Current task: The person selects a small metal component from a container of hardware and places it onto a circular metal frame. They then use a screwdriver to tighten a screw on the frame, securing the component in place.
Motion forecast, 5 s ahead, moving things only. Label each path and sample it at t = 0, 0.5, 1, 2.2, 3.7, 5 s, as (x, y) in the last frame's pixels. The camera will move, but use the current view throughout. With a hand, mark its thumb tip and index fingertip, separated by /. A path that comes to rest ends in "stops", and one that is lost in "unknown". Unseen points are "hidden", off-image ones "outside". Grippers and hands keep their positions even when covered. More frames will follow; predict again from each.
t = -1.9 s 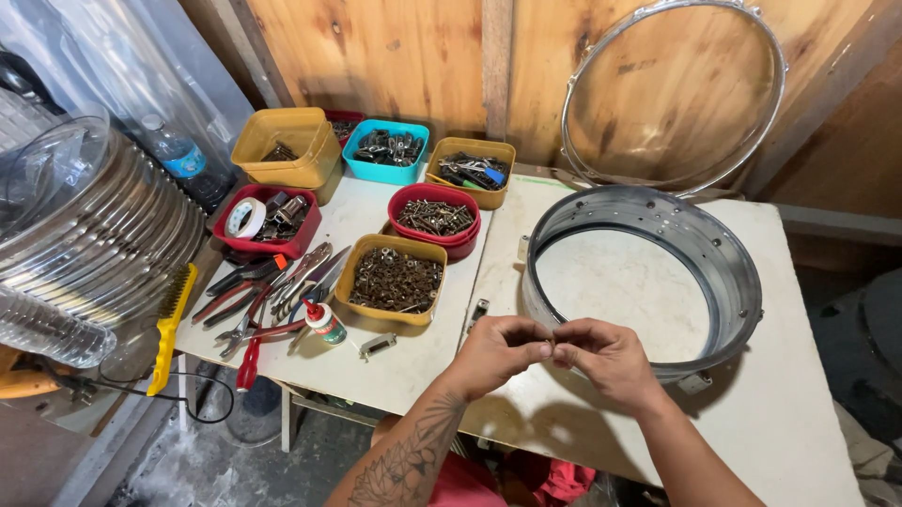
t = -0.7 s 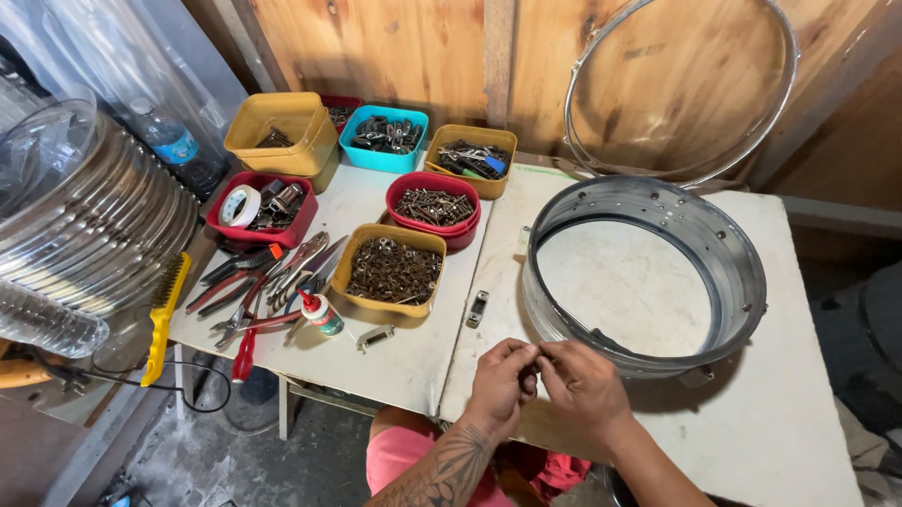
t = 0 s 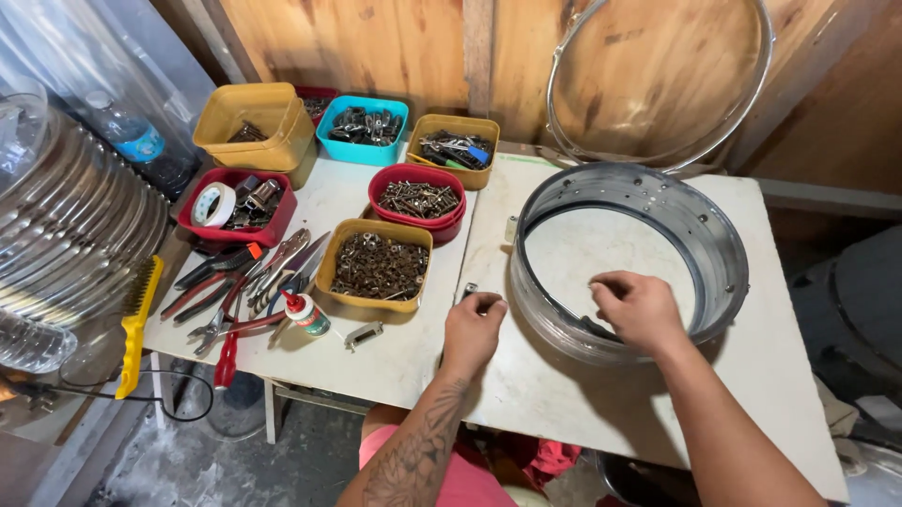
small metal screw: (591, 284) (540, 280) (556, 264) (540, 287) hidden hidden
left hand: (506, 306)/(501, 302) (482, 320)/(476, 313) (572, 297)/(544, 325) (559, 320)/(532, 319) (512, 352)/(493, 337) (481, 306)/(465, 290)
right hand: (590, 291)/(590, 287) (543, 289)/(539, 290) (559, 264)/(559, 261) (544, 290)/(541, 290) (541, 297)/(533, 297) (545, 311)/(539, 302)

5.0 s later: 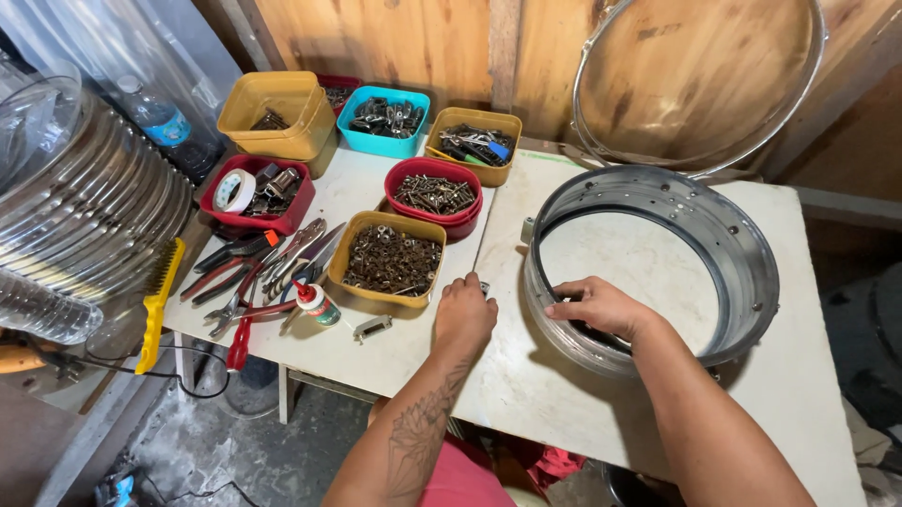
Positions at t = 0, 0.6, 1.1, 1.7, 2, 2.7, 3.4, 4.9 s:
gray metal drum shell: (653, 270) (652, 271) (653, 271) (647, 284) (647, 286) (645, 285) (644, 286) (624, 275)
small chrome drum lug: (483, 290) (496, 309) (517, 290) (513, 275) (510, 277) (502, 281) (500, 291) (499, 271)
black and yellow screwdriver: (600, 337) (600, 337) hidden hidden hidden hidden hidden (621, 293)
left hand: (492, 307)/(476, 290) (517, 321)/(500, 311) (560, 294)/(540, 301) (542, 285)/(520, 288) (555, 291)/(522, 285) (535, 279)/(516, 289) (523, 294)/(520, 293) (500, 258)/(502, 262)
right hand: (556, 317)/(551, 308) (549, 316)/(544, 299) (563, 307)/(545, 303) (547, 278)/(531, 296) (555, 264)/(535, 292) (553, 289)/(529, 290) (547, 296)/(529, 289) (623, 308)/(628, 294)

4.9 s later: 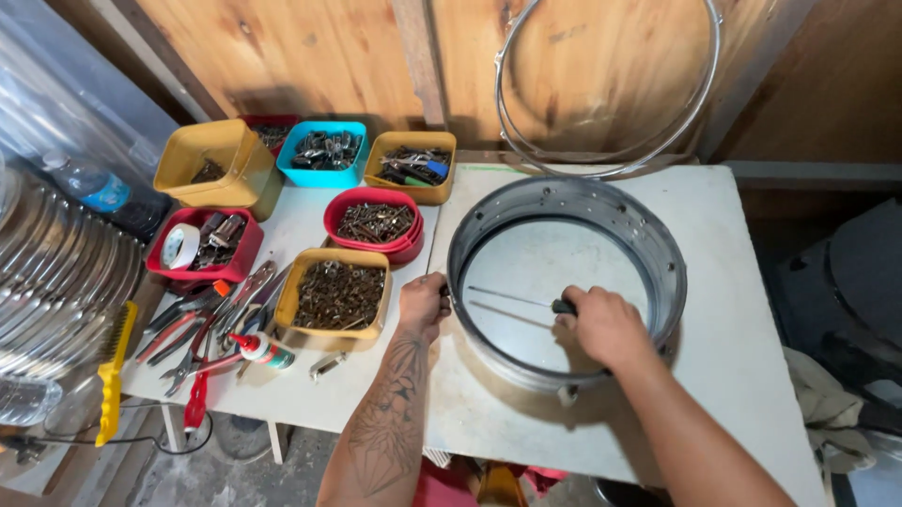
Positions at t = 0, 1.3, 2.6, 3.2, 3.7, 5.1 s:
gray metal drum shell: (567, 283) (577, 296) (594, 280) stops
small chrome drum lug: (445, 296) (450, 297) (441, 303) (455, 300) (462, 299) (465, 301)
black and yellow screwdriver: (555, 306) (558, 306) (583, 278) (576, 279) stops
left hand: (445, 283)/(448, 286) (453, 284)/(455, 287) (456, 296)/(454, 299) (461, 313)/(453, 280) (462, 301)/(458, 289) (469, 310)/(463, 296)
right hand: (562, 320)/(568, 304) (565, 320)/(564, 299) (598, 293)/(594, 268) stops

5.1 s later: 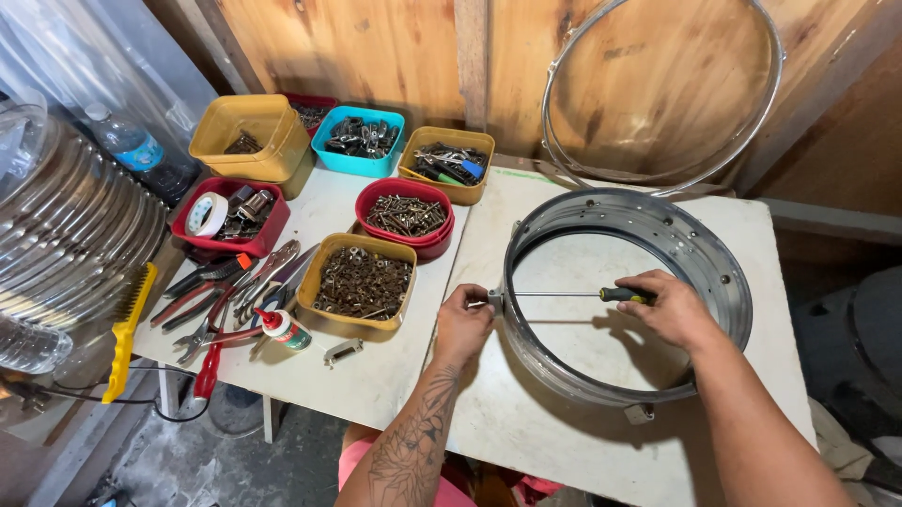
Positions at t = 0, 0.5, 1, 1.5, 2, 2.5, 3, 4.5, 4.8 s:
left hand: (498, 310)/(493, 295) (498, 309)/(493, 293) (499, 309)/(493, 293) (499, 311)/(495, 293) (499, 311)/(496, 294) (501, 310)/(497, 294) (500, 310)/(494, 294) (500, 302)/(490, 292) (494, 339)/(499, 300)
right hand: (621, 311)/(620, 284) (638, 289)/(650, 271) (653, 269)/(656, 270) (659, 261)/(652, 269) (657, 267)/(649, 260) (658, 267)/(657, 259) (653, 270)/(655, 269) (654, 265)/(652, 278) (656, 262)/(653, 277)

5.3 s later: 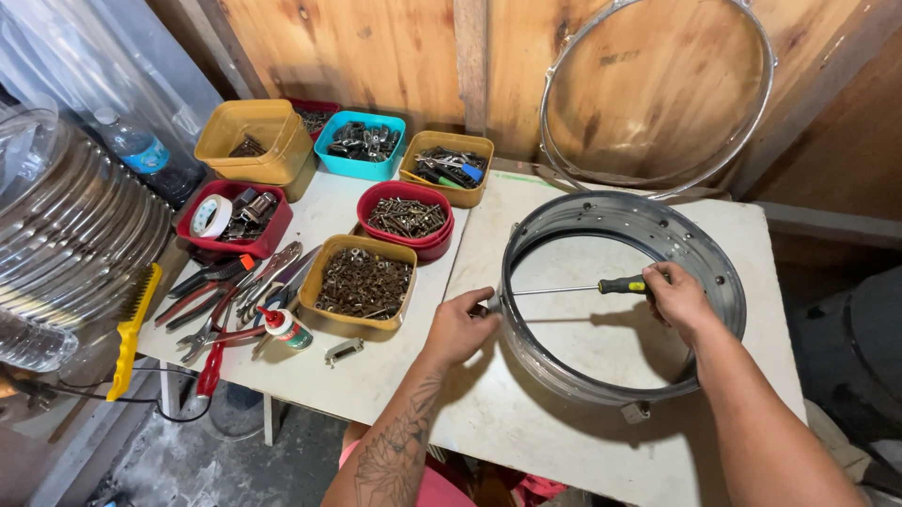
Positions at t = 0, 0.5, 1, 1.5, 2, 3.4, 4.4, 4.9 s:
left hand: (498, 326)/(497, 295) (488, 291)/(486, 283) (498, 297)/(498, 301) (492, 312)/(490, 291) (480, 294)/(474, 285) (498, 313)/(490, 288) (505, 318)/(504, 293) (505, 317)/(504, 291)
right hand: (648, 273)/(645, 278) (651, 281)/(653, 264) (648, 284)/(650, 264) (647, 285)/(646, 267) (648, 285)/(646, 268) (648, 282)/(648, 267) (657, 264)/(662, 262) (652, 263)/(657, 264)

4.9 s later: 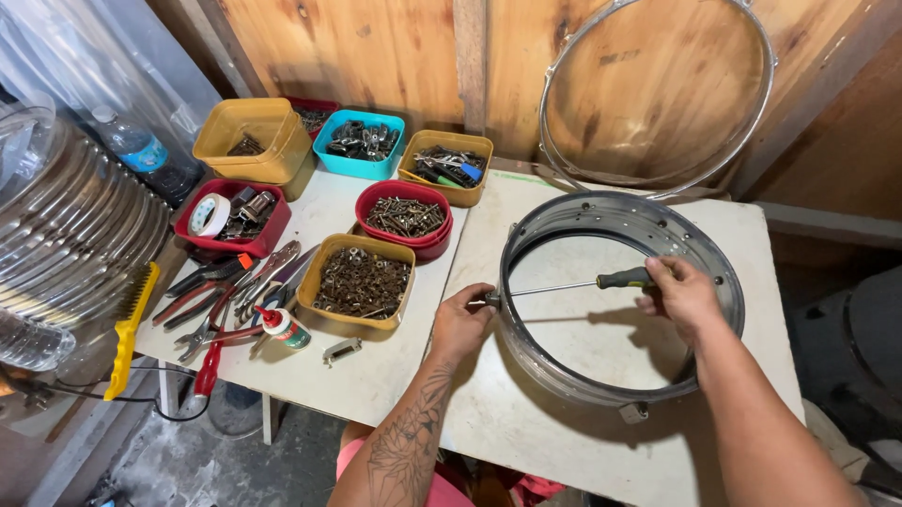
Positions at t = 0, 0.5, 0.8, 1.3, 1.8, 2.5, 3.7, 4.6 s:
gray metal drum shell: (622, 299) (622, 299) (622, 299) (622, 299) (622, 299) (622, 299) (594, 318) (594, 323)
small chrome drum lug: (492, 299) (492, 298) (493, 301) (493, 300) (493, 298) (494, 299) (469, 280) (468, 282)
black and yellow screwdriver: (600, 282) (600, 284) (600, 282) (600, 283) (600, 284) (603, 287) (576, 310) (575, 313)
left hand: (502, 317)/(501, 291) (503, 318)/(502, 292) (503, 318)/(502, 291) (503, 318)/(502, 291) (504, 317)/(503, 290) (500, 313)/(498, 294) (493, 310)/(467, 269) (493, 313)/(469, 270)
right hand: (650, 262)/(655, 263) (659, 258)/(656, 266) (654, 269)/(659, 258) (655, 265)/(656, 256) (650, 274)/(653, 263) (650, 274)/(655, 259) (618, 344)/(620, 318) (623, 325)/(618, 318)

